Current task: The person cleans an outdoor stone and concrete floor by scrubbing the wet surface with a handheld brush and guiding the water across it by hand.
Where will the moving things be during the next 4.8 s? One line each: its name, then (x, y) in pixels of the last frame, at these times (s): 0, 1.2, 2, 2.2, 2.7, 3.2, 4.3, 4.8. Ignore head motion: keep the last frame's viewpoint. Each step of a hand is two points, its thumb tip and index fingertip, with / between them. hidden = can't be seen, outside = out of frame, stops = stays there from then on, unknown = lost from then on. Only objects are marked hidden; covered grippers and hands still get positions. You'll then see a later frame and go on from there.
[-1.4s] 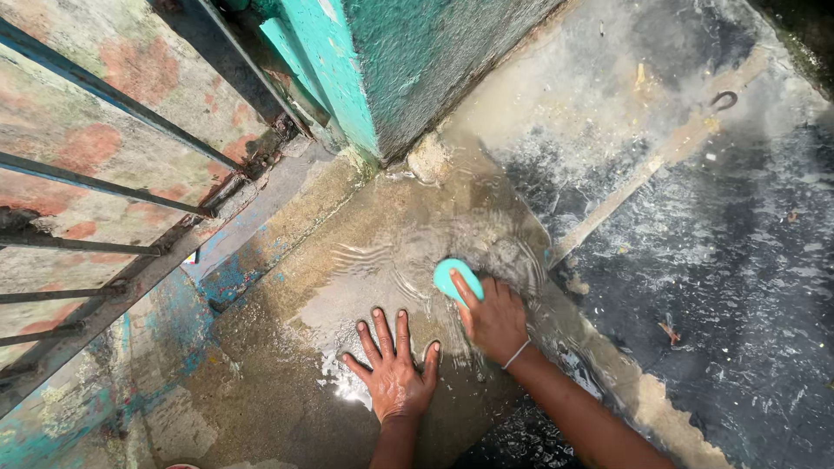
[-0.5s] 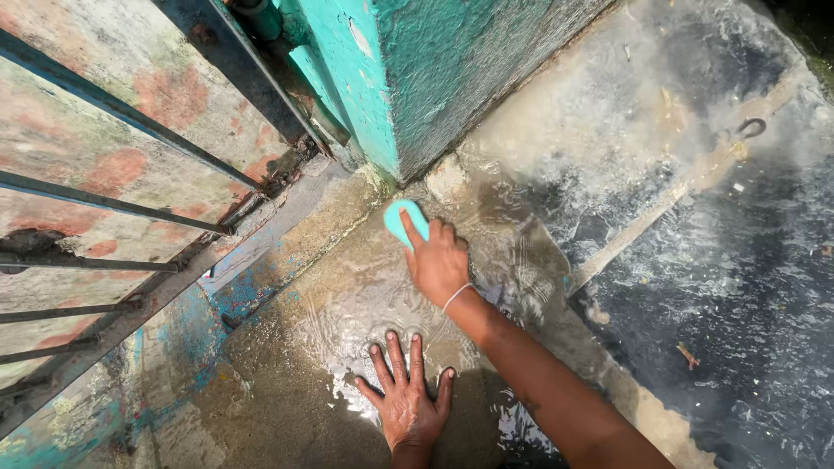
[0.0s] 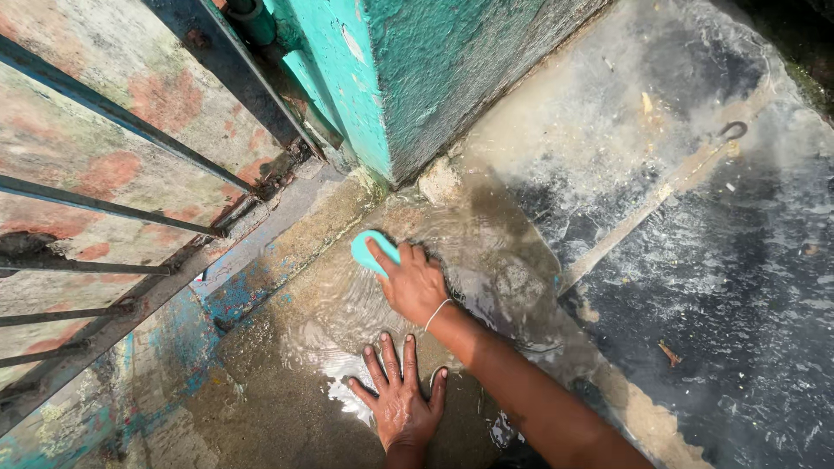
turquoise scrub brush: (377, 253) (488, 340) outside outside outside (612, 402) (736, 468) (581, 312)
left hand: (443, 370)/(406, 336) (452, 389)/(416, 344) outside/(442, 375) outside/(442, 376) outside/(443, 374) stops
right hand: (380, 285)/(365, 244) (480, 369)/(490, 325) outside outside outside/(550, 454) (594, 427)/(620, 394) outside/(755, 457) (575, 342)/(612, 304)

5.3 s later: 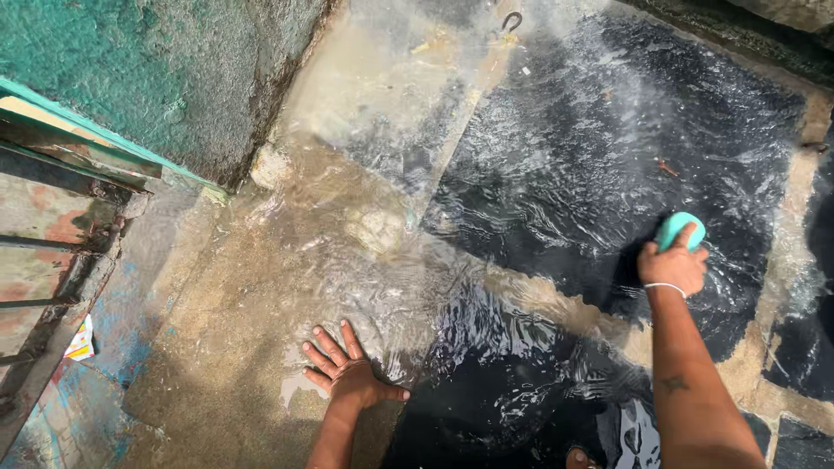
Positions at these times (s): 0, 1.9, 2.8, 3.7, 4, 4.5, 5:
turquoise scrub brush: (679, 236) (494, 156) (581, 238) (657, 333) (476, 278) (709, 398) (410, 468)
right hand: (636, 244)/(682, 216) (479, 180)/(503, 156) (553, 256)/(592, 226) (623, 344)/(672, 325) (466, 304)/(488, 263) (675, 409)/(727, 388) outside/(413, 451)

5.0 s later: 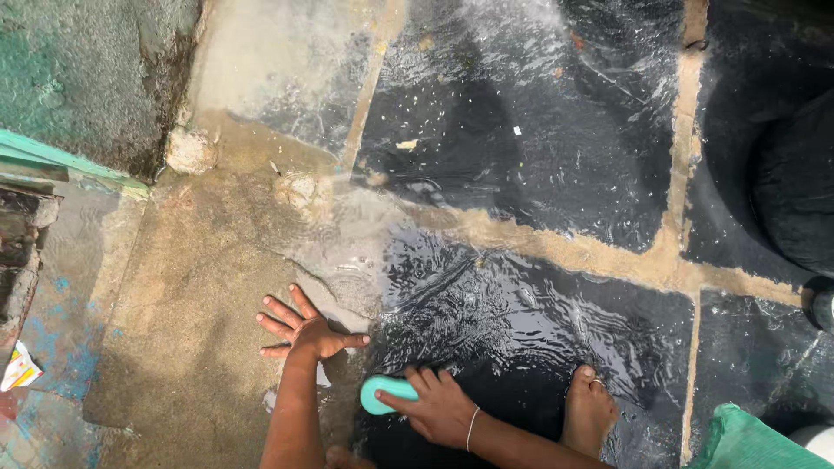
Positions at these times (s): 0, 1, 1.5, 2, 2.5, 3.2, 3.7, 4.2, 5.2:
turquoise scrub brush: (388, 395) (354, 182) (699, 129) (395, 81) (673, 102) (398, 72) (697, 123) (381, 121) (514, 229)
left hand: (370, 339)/(286, 287) (376, 345)/(292, 293) (378, 348)/(295, 297) (376, 348)/(295, 297) (306, 316)/(288, 292) (329, 325)/(285, 297) (373, 347)/(295, 297) (379, 338)/(292, 292) (368, 343)/(284, 293)
right hand: (414, 405)/(388, 378) (371, 210)/(362, 161) (662, 140)/(709, 108) (405, 108)/(408, 58) (641, 119)/(677, 84) (410, 101)/(408, 53) (660, 136)/(706, 108) (386, 151)/(392, 97) (503, 260)/(526, 214)

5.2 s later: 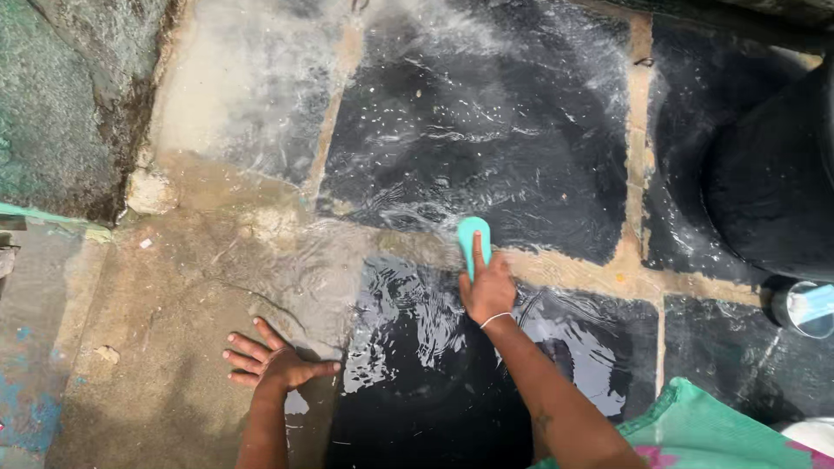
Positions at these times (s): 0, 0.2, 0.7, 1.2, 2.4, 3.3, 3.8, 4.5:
turquoise scrub brush: (474, 246) (465, 275) (746, 372) (479, 218) (413, 169) (422, 103) (618, 191) (434, 213)
left hand: (338, 366)/(253, 322) (344, 371)/(262, 326) (404, 384)/(332, 318) (400, 383)/(330, 317) (404, 386)/(336, 317) (382, 368)/(324, 302) (379, 373)/(319, 307) (376, 366)/(317, 309)
right hand: (466, 277)/(484, 231) (473, 300)/(485, 257) (716, 355)/(766, 381) (483, 250)/(499, 210) (423, 196)/(428, 153) (421, 136)/(434, 95) (598, 215)/(627, 186) (428, 245)/(446, 204)

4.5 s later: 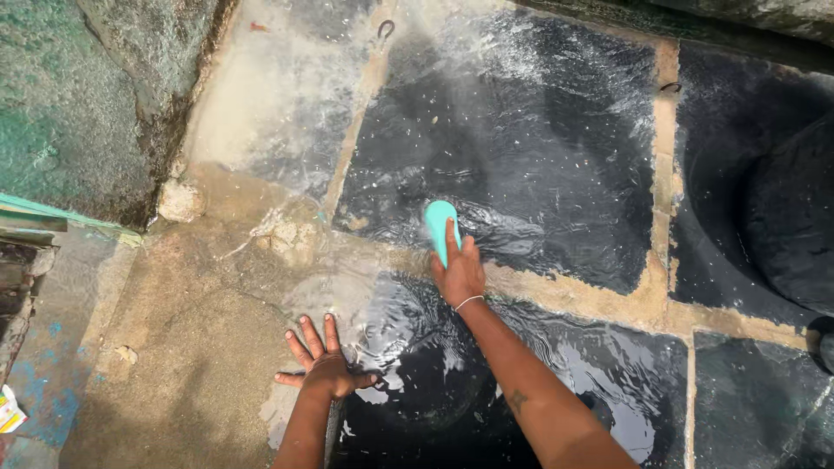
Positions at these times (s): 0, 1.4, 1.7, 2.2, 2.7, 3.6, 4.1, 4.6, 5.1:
turquoise scrub brush: (443, 229) (442, 384) (467, 191) (375, 400) (366, 294) (397, 350) (104, 386) (347, 223) (89, 348)
left hand: (379, 379)/(325, 319) (356, 336)/(328, 315) (357, 338)/(328, 316) (354, 335)/(327, 314) (352, 334)/(328, 315) (392, 376)/(376, 330) (144, 382)/(71, 406) (352, 240)/(308, 219) (132, 333)/(65, 359)
right hand: (436, 261)/(454, 221) (472, 392)/(444, 386) (465, 227)/(458, 200) (404, 403)/(377, 397) (389, 310)/(372, 283) (409, 313)/(410, 277) (467, 289)/(477, 260) stops

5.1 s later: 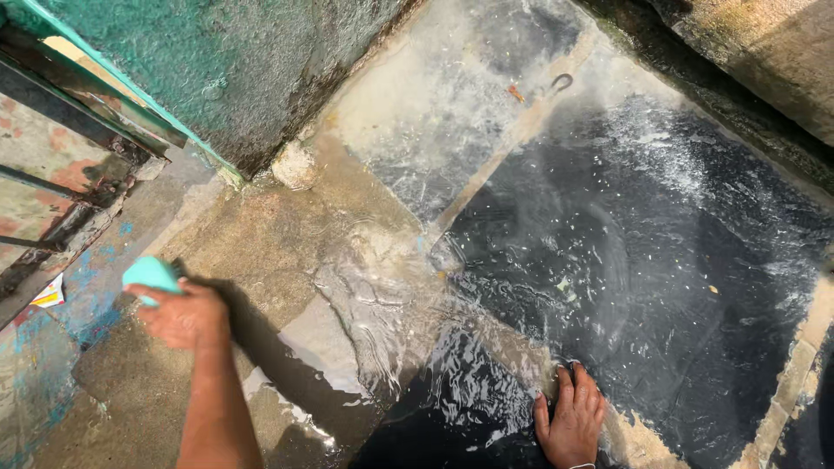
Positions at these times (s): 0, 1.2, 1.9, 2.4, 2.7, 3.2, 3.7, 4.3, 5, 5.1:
turquoise scrub brush: (152, 280) (524, 300) (448, 226) (440, 457) (408, 228) (273, 316) (316, 271) (431, 240) (256, 215) (356, 186)
left hand: (194, 280)/(128, 283) (524, 326)/(507, 291) (434, 260)/(463, 225) (420, 450)/(461, 442) (394, 261)/(413, 222) (305, 329)/(270, 308) (334, 296)/(309, 272) (433, 261)/(416, 231) (284, 229)/(250, 215) (368, 205)/(345, 180)

